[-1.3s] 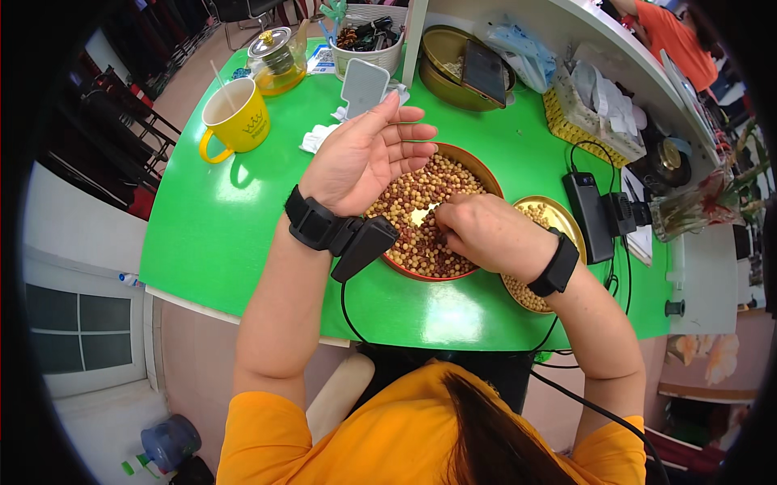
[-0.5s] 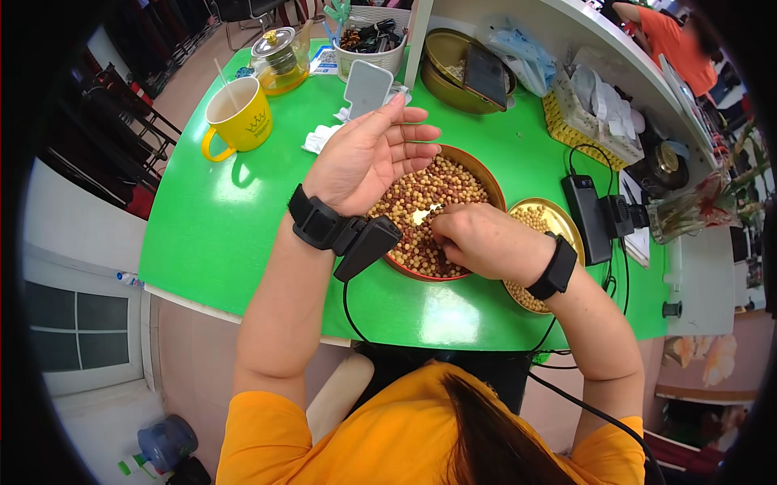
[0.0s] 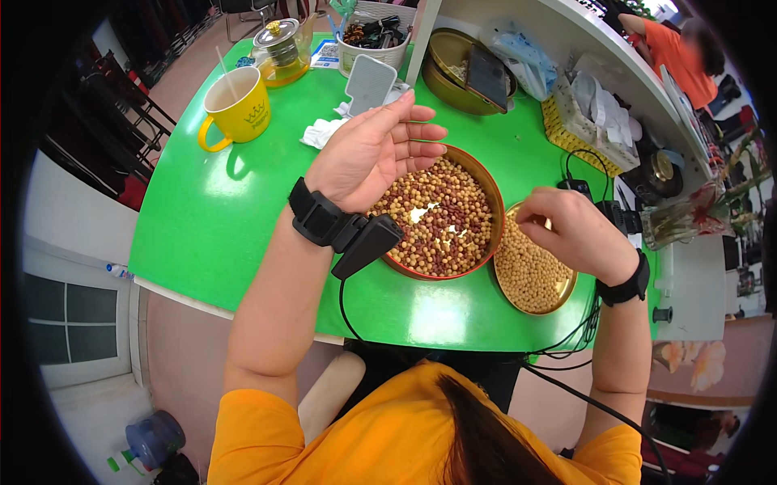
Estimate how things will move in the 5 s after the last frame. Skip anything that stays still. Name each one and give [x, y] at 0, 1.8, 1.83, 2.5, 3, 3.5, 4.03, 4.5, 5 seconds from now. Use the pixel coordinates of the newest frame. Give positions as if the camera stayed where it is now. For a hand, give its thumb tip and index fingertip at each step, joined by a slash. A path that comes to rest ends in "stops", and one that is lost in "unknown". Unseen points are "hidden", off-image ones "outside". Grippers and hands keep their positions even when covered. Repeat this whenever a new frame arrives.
left hand: [404, 93]/[427, 116] [376, 94]/[406, 111] [377, 94]/[406, 112] [377, 91]/[408, 107] [382, 89]/[415, 104] [384, 89]/[417, 105] stops
right hand: [528, 227]/[526, 219] [412, 224]/[414, 222] [413, 224]/[414, 221] [471, 201]/[456, 191] [465, 188]/[454, 181] [455, 201]/[453, 198] [524, 222]/[524, 212] [472, 209]/[464, 204] [455, 208]/[449, 202]

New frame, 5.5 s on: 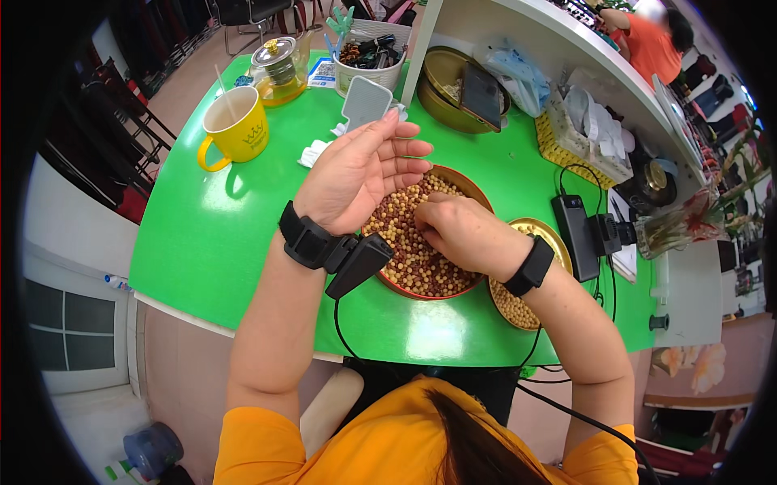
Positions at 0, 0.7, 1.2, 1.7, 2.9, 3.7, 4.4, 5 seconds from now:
right hand: [430, 234]/[428, 226] [533, 247]/[530, 244] [459, 231]/[454, 223] [457, 227]/[453, 223] [486, 213]/[472, 196] [455, 216]/[447, 212] [444, 256]/[439, 251] [418, 279]/[418, 271]

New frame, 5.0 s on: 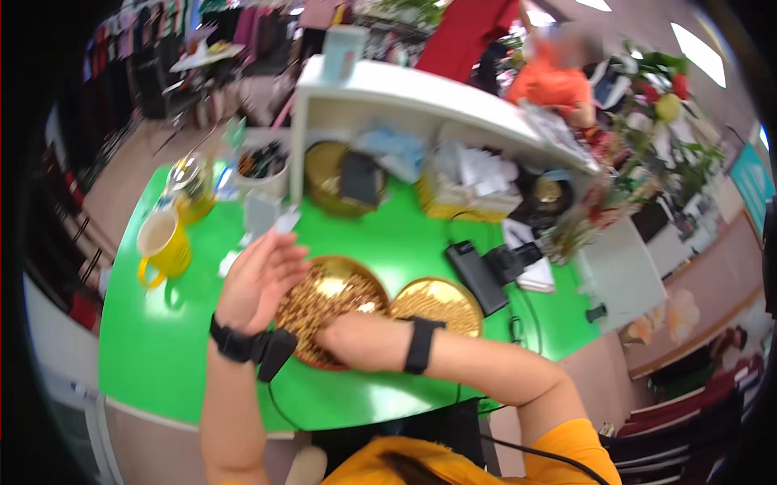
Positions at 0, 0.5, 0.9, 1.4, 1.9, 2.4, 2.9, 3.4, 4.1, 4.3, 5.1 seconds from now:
right hand: [337, 355]/[335, 348] [360, 329]/[360, 325] [405, 314]/[393, 311] [340, 302]/[320, 300] [323, 309]/[311, 305] [322, 314]/[317, 306] [324, 310]/[320, 308] [323, 318]/[319, 317] [342, 307]/[342, 303] [405, 308]/[403, 302] [337, 322]/[333, 320]

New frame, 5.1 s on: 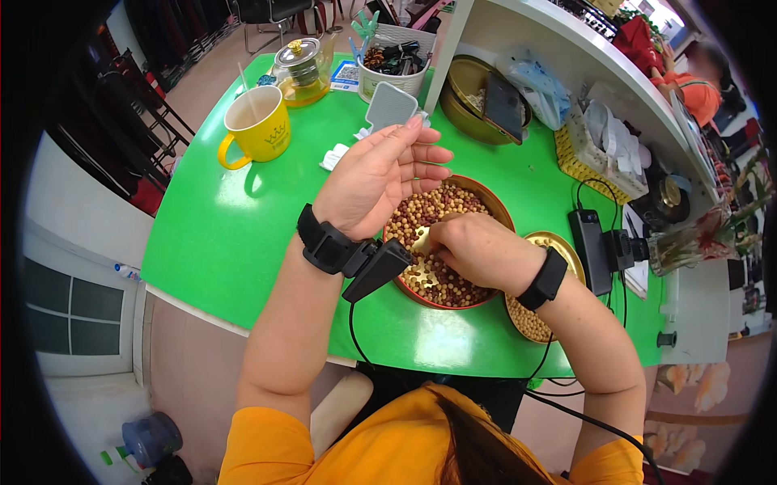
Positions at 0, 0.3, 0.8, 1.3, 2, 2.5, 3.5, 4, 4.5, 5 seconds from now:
left hand: [410, 119]/[434, 137] [412, 121]/[435, 138] [415, 122]/[437, 140] [414, 119]/[438, 138] [416, 123]/[440, 141] [413, 125]/[435, 141] [355, 154]/[359, 155] [355, 201]/[358, 201] [372, 170]/[383, 169] [372, 115]/[400, 123]
right hand: [445, 253]/[441, 248] [450, 255]/[447, 249] [527, 259]/[525, 251] [450, 231]/[446, 227] [436, 240]/[439, 236] [527, 258]/[527, 250] [551, 338]/[551, 319] [643, 338]/[679, 299] [542, 345]/[544, 310] [608, 274]/[607, 238]

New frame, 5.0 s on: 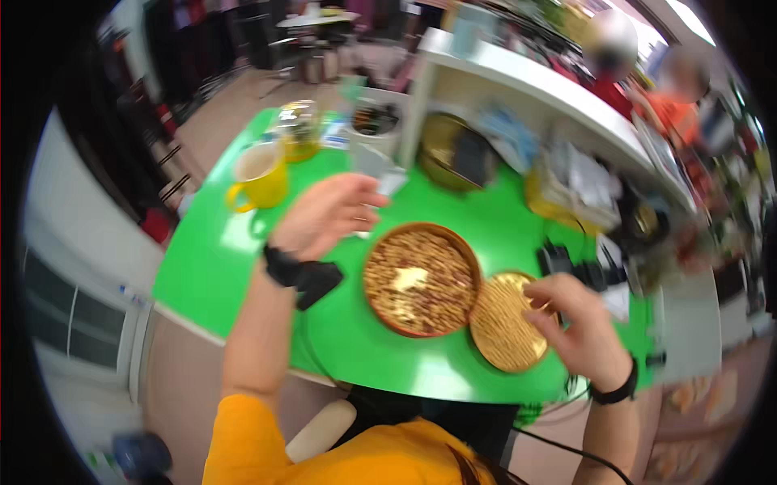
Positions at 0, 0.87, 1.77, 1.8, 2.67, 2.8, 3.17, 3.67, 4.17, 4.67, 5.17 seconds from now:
left hand: [350, 181]/[374, 187] [364, 195]/[376, 203] stops
right hand: [551, 303]/[547, 272] [435, 270]/[416, 259] [425, 280]/[417, 272] [425, 280]/[417, 271] [482, 289]/[479, 284] [471, 281]/[468, 277] [432, 273]/[427, 271] [423, 279]/[422, 273] [415, 284]/[418, 275] [474, 282]/[476, 278] [452, 287]/[448, 288]

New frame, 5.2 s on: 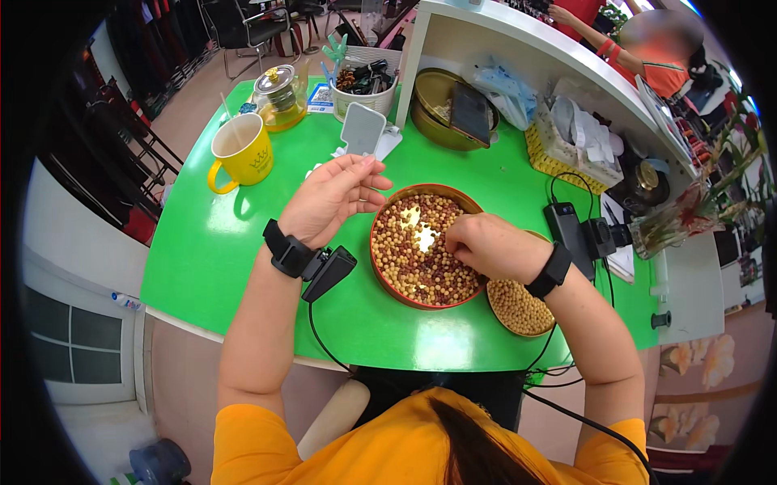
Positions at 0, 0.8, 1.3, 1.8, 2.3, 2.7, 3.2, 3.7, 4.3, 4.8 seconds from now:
right hand: [461, 250]/[456, 251] [455, 253]/[453, 249] [444, 258]/[445, 252] [462, 257]/[461, 250] [509, 263]/[504, 250] [428, 233]/[419, 229] [429, 246]/[420, 235] [419, 251]/[414, 242] [488, 244]/[484, 239] [489, 242]/[485, 237]

